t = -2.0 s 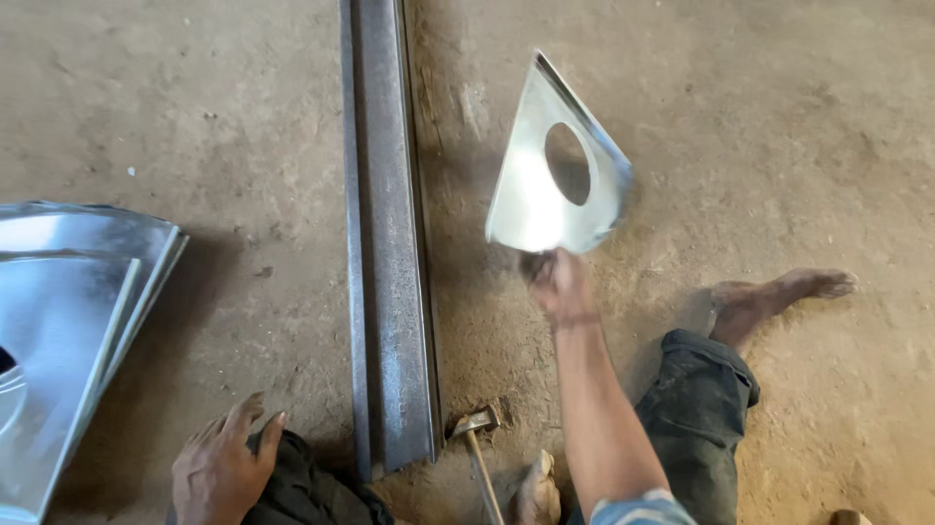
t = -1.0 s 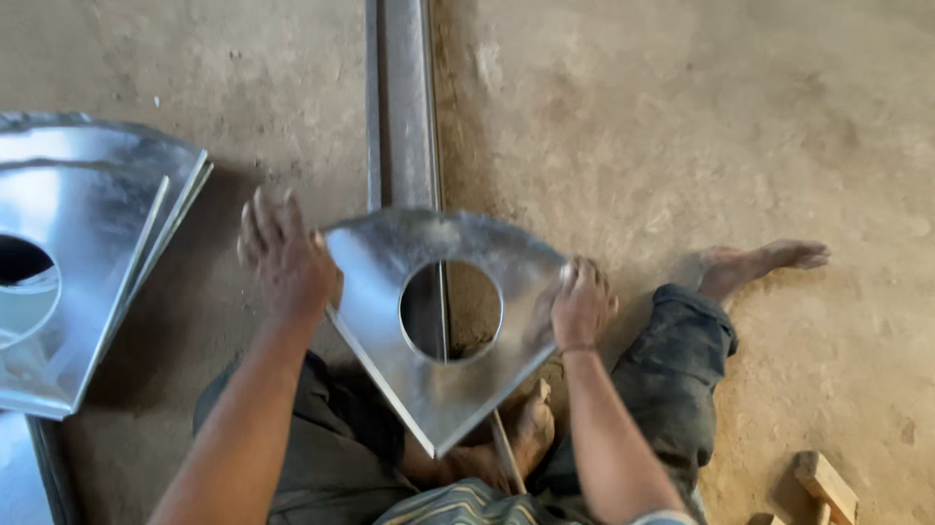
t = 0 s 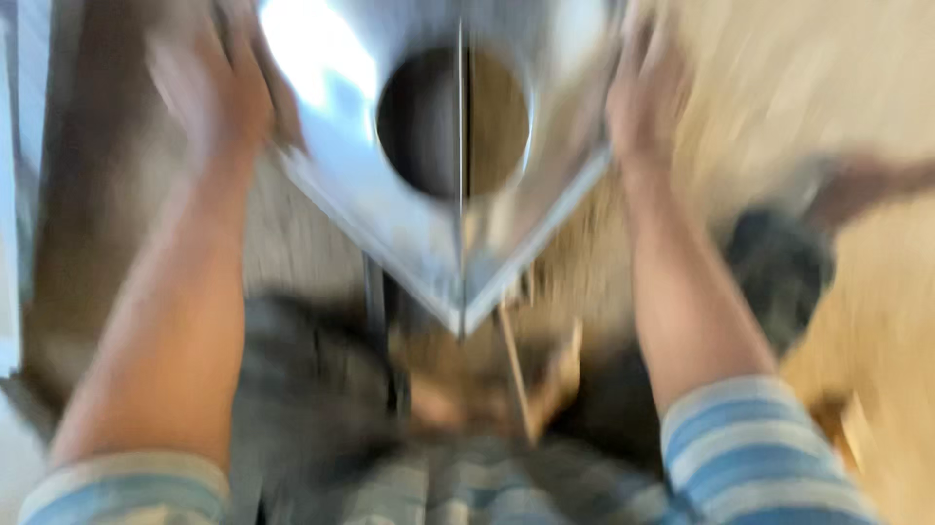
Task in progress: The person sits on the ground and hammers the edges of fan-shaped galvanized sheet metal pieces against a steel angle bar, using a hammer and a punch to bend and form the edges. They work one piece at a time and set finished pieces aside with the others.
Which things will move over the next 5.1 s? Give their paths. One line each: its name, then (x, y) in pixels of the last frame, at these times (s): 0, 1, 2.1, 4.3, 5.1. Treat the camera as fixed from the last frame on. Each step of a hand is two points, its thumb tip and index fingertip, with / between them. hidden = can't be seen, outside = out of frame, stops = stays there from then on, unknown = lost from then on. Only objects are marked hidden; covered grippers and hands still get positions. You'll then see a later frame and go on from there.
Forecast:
fan-shaped metal sheet with round hole: (450, 124) (263, 124) outside (27, 16) (368, 265)
steel hammer with wooden handle: (511, 343) (511, 343) (511, 343) (544, 319) (554, 335)
right hand: (631, 45)/(637, 60) (494, 198)/(505, 176) (506, 351)/(549, 304) (518, 365)/(528, 339) (534, 372)/(556, 336)

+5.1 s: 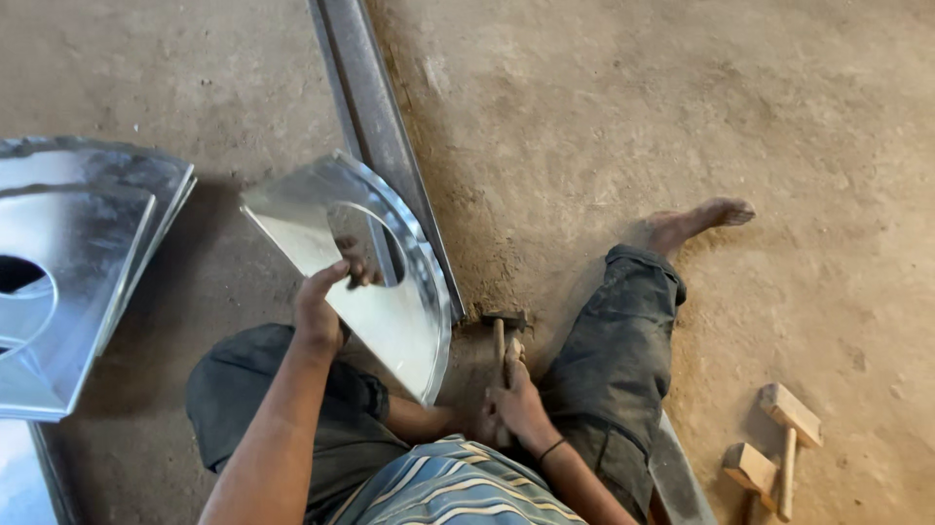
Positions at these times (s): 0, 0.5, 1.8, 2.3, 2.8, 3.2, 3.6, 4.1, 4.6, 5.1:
fan-shaped metal sheet with round hole: (358, 262) (305, 197) (301, 223) (312, 224) (324, 239) (333, 248) (341, 267) (346, 273) (344, 281) (343, 282)
steel hammer with wooden handle: (501, 353) (465, 325) (467, 288) (457, 293) (453, 303) (453, 295) (466, 297) (451, 277) (441, 292) (471, 264)
left hand: (345, 252)/(362, 236) (365, 232)/(321, 190) (370, 252)/(335, 211) (371, 272)/(341, 230) (374, 281)/(352, 248) (369, 285)/(354, 249) (362, 289)/(360, 261) (361, 290)/(364, 273) (349, 281)/(355, 268) (345, 276)/(360, 263)
right hand: (492, 382)/(502, 353) (485, 372)/(484, 390) (465, 325)/(464, 345) (472, 332)/(476, 359) (467, 329)/(475, 355) (467, 334)/(478, 364) (465, 327)/(474, 336) (467, 329)/(465, 348) (457, 332)/(459, 350) (463, 320)/(466, 349)

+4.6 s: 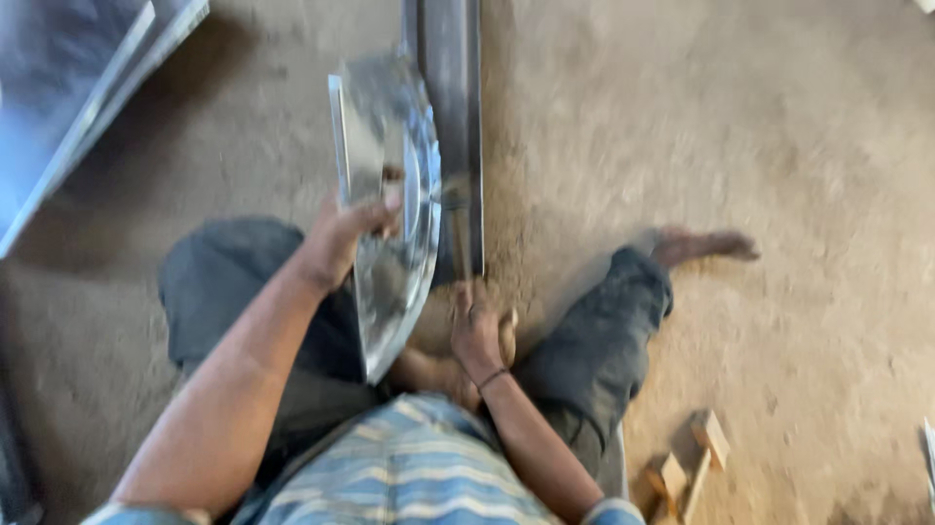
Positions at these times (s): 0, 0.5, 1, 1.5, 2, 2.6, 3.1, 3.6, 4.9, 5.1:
fan-shaped metal sheet with round hole: (387, 201) (389, 203) (392, 223) (383, 237) (380, 245) (367, 261) (352, 272) (340, 294) (355, 304) (366, 292)
steel hammer with wooden handle: (460, 238) (502, 220) (462, 236) (478, 247) (485, 226) (483, 230) (459, 235) (453, 232) (455, 238) (457, 247)
left hand: (394, 203)/(397, 187) (394, 197)/(406, 185) (393, 202)/(407, 194) (385, 208)/(403, 207) (371, 213)/(395, 215) (349, 223)/(382, 230) (335, 229)/(371, 239) (324, 237)/(362, 255) (371, 252)/(376, 285) (379, 250)/(377, 283)

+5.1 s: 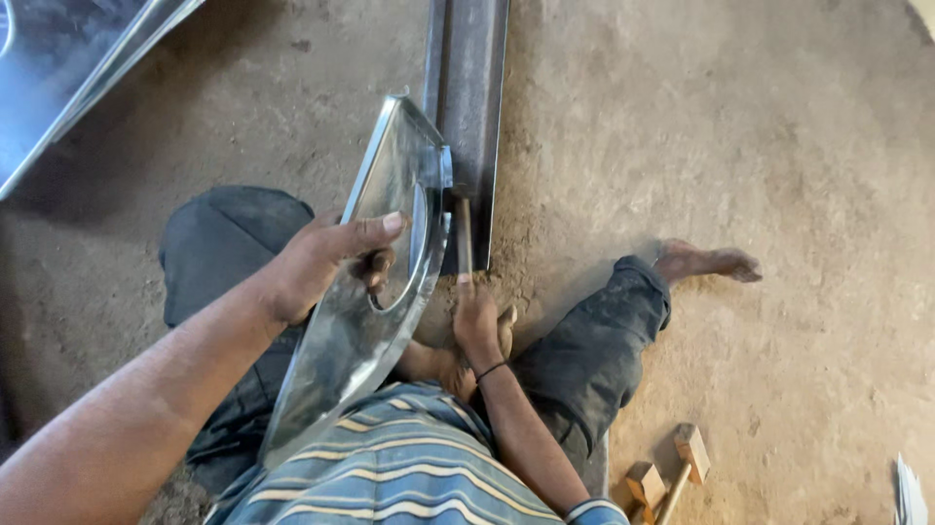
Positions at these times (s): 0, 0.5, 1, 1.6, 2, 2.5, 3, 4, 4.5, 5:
fan-shaped metal sheet with round hole: (373, 265) (384, 256) (390, 245) (398, 238) (407, 228) (403, 219) (403, 202) (404, 177) stops
steel hammer with wooden handle: (463, 236) (479, 229) (482, 229) (478, 231) (455, 246) (483, 241) (475, 234) (468, 238) (476, 209) (472, 204)
left hand: (391, 224)/(384, 257) (404, 221)/(404, 245) (412, 221)/(417, 228) (422, 221)/(421, 226) (427, 223)/(428, 211) (421, 221)/(419, 229) (415, 229)/(421, 214) (412, 215)/(414, 200) (416, 165)/(422, 168) (427, 191)/(424, 188)
right hand: (466, 277)/(456, 304) (472, 274)/(468, 287) (464, 287)/(472, 276) (468, 278)/(466, 280) (463, 288)/(453, 305) (471, 287)/(458, 309) (475, 287)/(461, 311) (470, 281)/(459, 301) (469, 254)/(458, 282) (470, 258)/(459, 281)

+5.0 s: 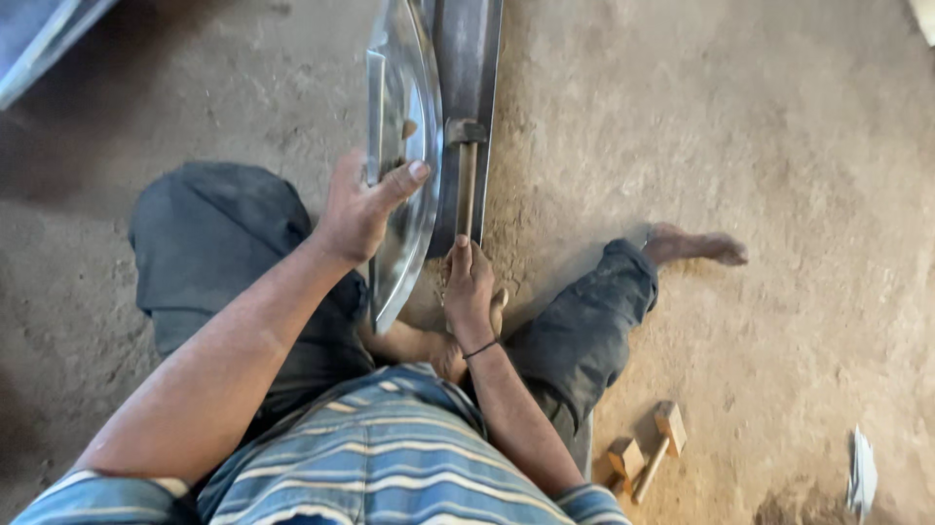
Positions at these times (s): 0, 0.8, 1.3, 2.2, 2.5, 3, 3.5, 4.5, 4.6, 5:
fan-shaped metal sheet with round hole: (405, 146) (391, 125) (395, 104) (387, 93) (381, 91) (374, 94) (320, 83) (401, 126) stops
steel hammer with wooden handle: (466, 182) (464, 230) (459, 245) (461, 261) (466, 265) (461, 282) (462, 325) (507, 324) (529, 318) (525, 288)
left hand: (424, 168)/(420, 164) (420, 194)/(409, 189) (435, 193)/(415, 189) (444, 186)/(417, 165) (442, 187)/(409, 151) (434, 183)/(410, 153) (308, 113)/(309, 106) (377, 175)/(377, 165) (379, 178)/(379, 168) (379, 184)/(380, 169)
right hand: (463, 239)/(451, 262) (465, 284)/(454, 302) (473, 287)/(465, 305) (467, 310)/(459, 323) (470, 319)/(462, 334) (473, 334)/(469, 336) (462, 375)/(475, 384) (496, 363)/(485, 373) (512, 357)/(500, 366) (510, 324)/(504, 334)

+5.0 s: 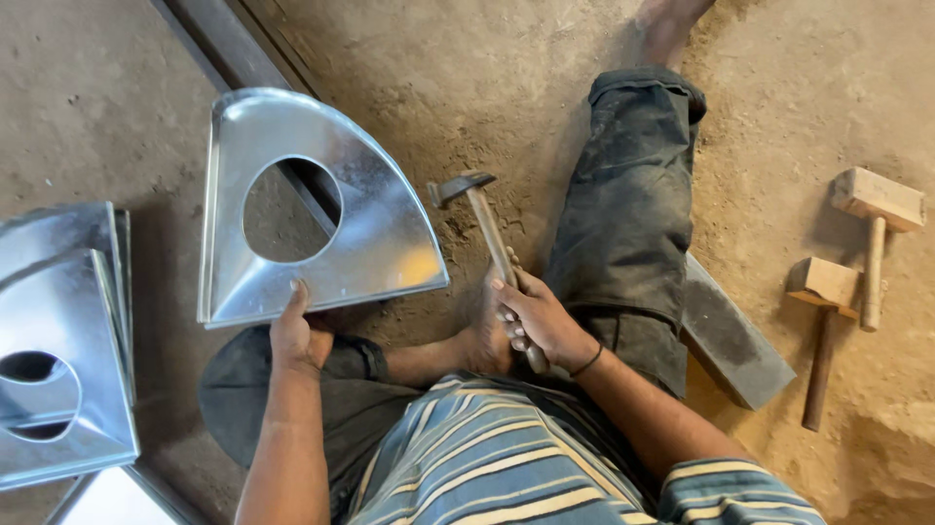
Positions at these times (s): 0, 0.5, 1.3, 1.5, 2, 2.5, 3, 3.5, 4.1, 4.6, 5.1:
fan-shaped metal sheet with round hole: (304, 213) (322, 123) outside (464, 1) stops
fan-shaped metal sheet with round hole: (44, 382) (44, 382) (4, 385) outside outside outside (41, 376) outside (135, 353) (100, 233) (134, 259)
steel hammer with wooden handle: (486, 236) (507, 231) (503, 232) (505, 230) (507, 219) (512, 214) (502, 202) (501, 205) (499, 210) (473, 216) (404, 266)
left hand: (303, 273)/(308, 256) (312, 196)/(318, 184) (445, 31)/(451, 45) (396, 88)/(395, 85) (112, 341)/(30, 356) (144, 358)/(140, 347) (123, 387)/(130, 389) (36, 401)/(57, 397) (114, 327)/(124, 312) (214, 218)/(202, 206) (245, 235)/(229, 231)
right hand: (498, 279)/(504, 290) (498, 260)/(503, 277) (492, 263)/(494, 274) (493, 261)/(495, 271) (507, 249)/(512, 267) (514, 241)/(520, 261) (504, 229)/(507, 251) unknown

